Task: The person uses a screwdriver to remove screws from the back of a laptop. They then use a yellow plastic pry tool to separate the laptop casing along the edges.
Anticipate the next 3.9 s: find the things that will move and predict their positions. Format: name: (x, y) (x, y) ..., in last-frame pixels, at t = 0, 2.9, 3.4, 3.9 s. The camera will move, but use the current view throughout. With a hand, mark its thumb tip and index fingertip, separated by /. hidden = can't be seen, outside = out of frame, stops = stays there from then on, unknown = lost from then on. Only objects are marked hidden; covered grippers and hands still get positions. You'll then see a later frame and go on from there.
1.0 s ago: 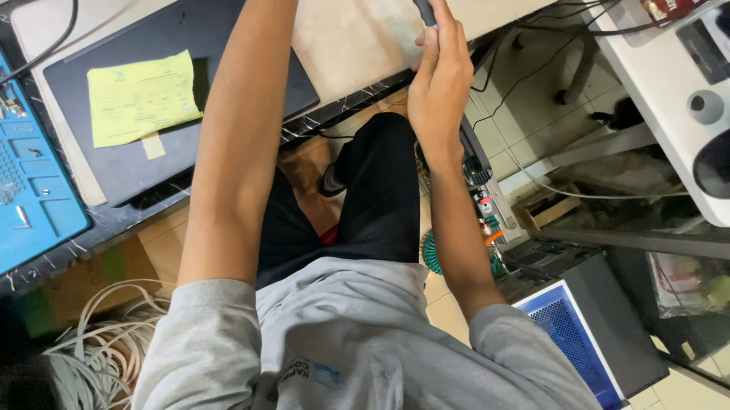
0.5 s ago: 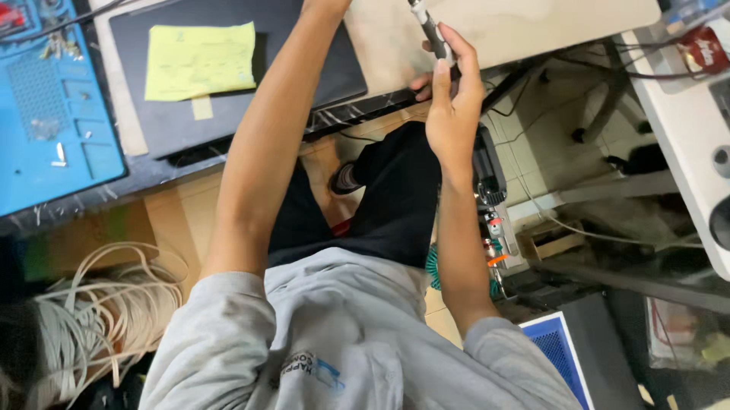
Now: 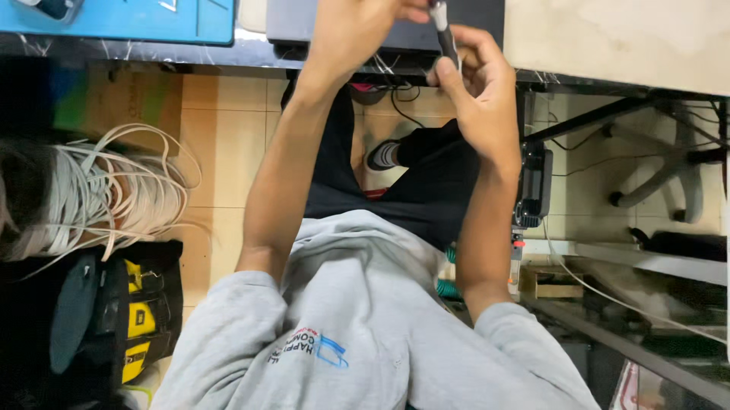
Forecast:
black laptop: (394, 25) (453, 6) (422, 9) outside
gray and black screwdriver: (445, 34) hidden hidden outside
left hand: outside outside (363, 7)/(371, 24) outside

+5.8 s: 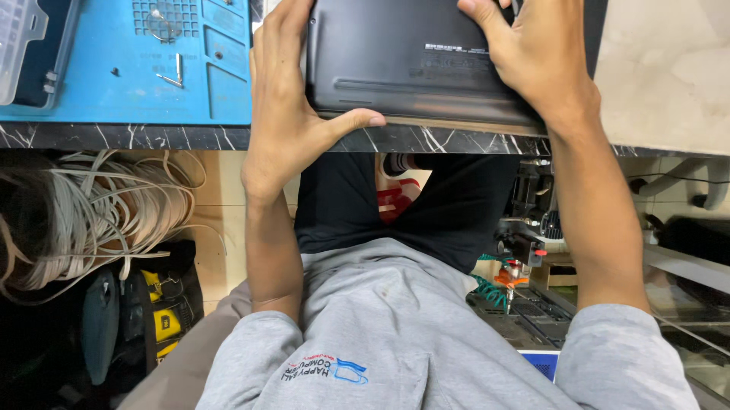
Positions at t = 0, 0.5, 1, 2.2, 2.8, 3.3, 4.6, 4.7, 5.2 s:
black laptop: (428, 48) (432, 59) (431, 53) (454, 10) stops
gray and black screwdriver: hidden hidden hidden (567, 46) (369, 27) (316, 40) (309, 60) stops
left hand: (392, 115)/outside (392, 112)/(316, 10) (397, 103)/(336, 12) (423, 122)/(403, 58) (362, 105)/(260, 11) (358, 104)/(268, 14) (354, 101)/(297, 38) (353, 102)/(294, 34) (286, 78)/(294, 21)

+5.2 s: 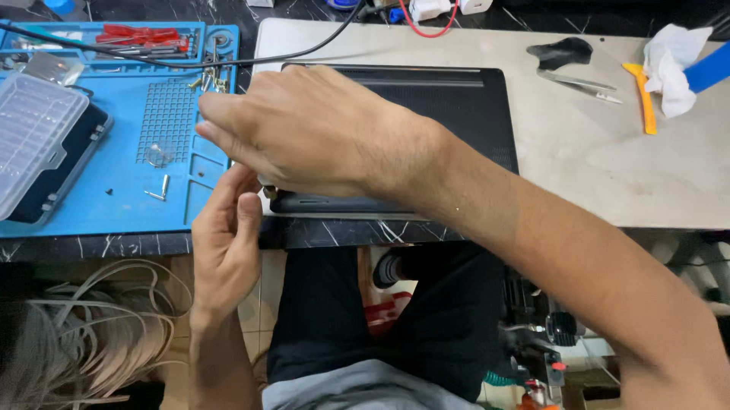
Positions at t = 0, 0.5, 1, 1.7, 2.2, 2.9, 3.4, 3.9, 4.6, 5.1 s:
gray and black screwdriver: (267, 182) hidden hidden hidden (249, 164) (245, 154) (356, 146) (390, 132) (358, 139) (397, 147)
thin silver screwdriver bit: (154, 195) (154, 195) (154, 195) (154, 195) (154, 195) (154, 195) (154, 195) (154, 195) (215, 177) (280, 157)
silver screwdriver bit: hidden hidden hidden hidden hidden hidden (227, 194) hidden hidden (158, 220)
left hand: (250, 194)/(265, 156) (238, 186)/(237, 218) (235, 181)/(213, 228) (260, 184)/(264, 188) (266, 170)/(288, 138) (240, 168)/(243, 159) (218, 196)/(208, 181) (124, 223)/(123, 218) (151, 176)/(142, 176) (257, 159)/(257, 147)
right hand: (204, 132)/(246, 129) (181, 162)/(219, 153) (219, 139)/(221, 152) (233, 146)/(235, 139) (211, 119)/(217, 102) (217, 109)/(232, 105) (360, 117)/(372, 109) (409, 93)/(419, 108) (372, 103)/(389, 111) (414, 119)/(424, 131)

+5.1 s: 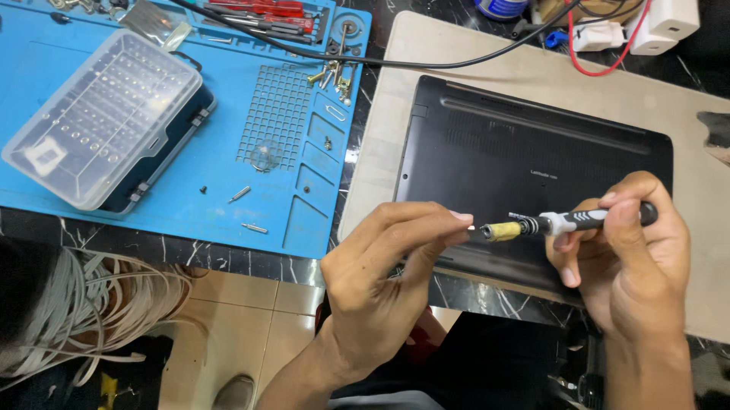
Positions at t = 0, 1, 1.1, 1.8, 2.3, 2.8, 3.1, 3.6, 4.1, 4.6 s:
gray and black screwdriver: (573, 221) (578, 235) (577, 233) (468, 193) (428, 200) (402, 219) hidden hidden hidden hidden
thin silver screwdriver bit: (470, 228) (492, 240) (490, 241) hidden hidden hidden hidden hidden hidden hidden
left hand: (446, 227)/(462, 220) (468, 235)/(486, 240) (467, 236)/(485, 238) (414, 274)/(386, 202) (400, 268)/(391, 220) (398, 266)/(388, 233) (362, 257)/(377, 221) (356, 254)/(385, 258) (295, 228)/(315, 186) (349, 256)/(375, 219)
right hand: (624, 204)/(613, 210) (623, 218)/(620, 229) (618, 219)/(618, 227) (451, 188)/(481, 141) (412, 204)/(418, 160) (385, 240)/(399, 209) (344, 243)/(425, 219) (364, 247)/(382, 244) (340, 240)/(397, 233) (385, 220)/(382, 209)

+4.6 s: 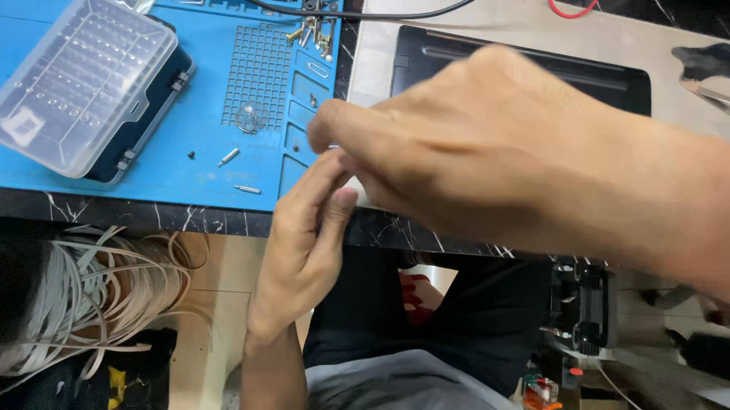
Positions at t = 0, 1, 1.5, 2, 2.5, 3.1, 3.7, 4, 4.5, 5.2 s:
gray and black screwdriver: hidden hidden hidden hidden (432, 172) (522, 147) (549, 150) (650, 187) outside outside
left hand: (347, 184)/(370, 152) (387, 168)/(365, 141) (362, 199)/(344, 220) (354, 181)/(320, 184) (359, 193)/(362, 144) (393, 191)/(395, 186) (399, 192)/(398, 186) (562, 213)/(570, 177) (674, 259)/(690, 206) (673, 242)/(682, 207)
right hand: (379, 145)/(376, 133) (391, 139)/(316, 77) (363, 162)/(288, 98) (371, 163)/(290, 106) (416, 143)/(396, 58) (574, 108)/(535, 52) (630, 105)/(580, 100) outside/(704, 166) outside outside

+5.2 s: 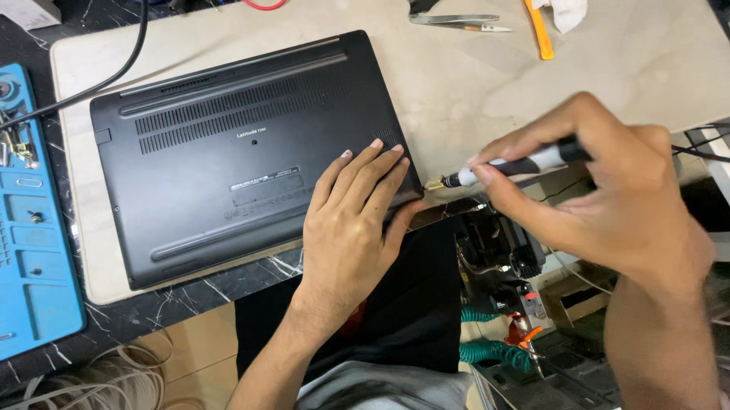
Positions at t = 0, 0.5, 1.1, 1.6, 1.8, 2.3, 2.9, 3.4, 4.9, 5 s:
gray and black screwdriver: (519, 164) (476, 156) (493, 128) (496, 121) (498, 127) (450, 162) (444, 182) (453, 173) (464, 155) (469, 151)
left hand: (422, 199)/(407, 165) (417, 200)/(407, 172) (458, 168)/(466, 146) (464, 157)/(477, 132) (466, 161)/(470, 152) (474, 169)/(445, 157) (454, 186)/(467, 119) (467, 174)/(454, 175) (469, 177)/(506, 141) (461, 161)/(465, 168)
right hand: (477, 171)/(511, 154) (465, 188)/(476, 140) (446, 138)/(441, 115) (467, 150)/(457, 104) (462, 145)/(462, 110) (468, 112)/(424, 74) (463, 124)/(413, 88) (489, 124)/(445, 85) (494, 105)/(440, 68) (495, 106)/(438, 71)

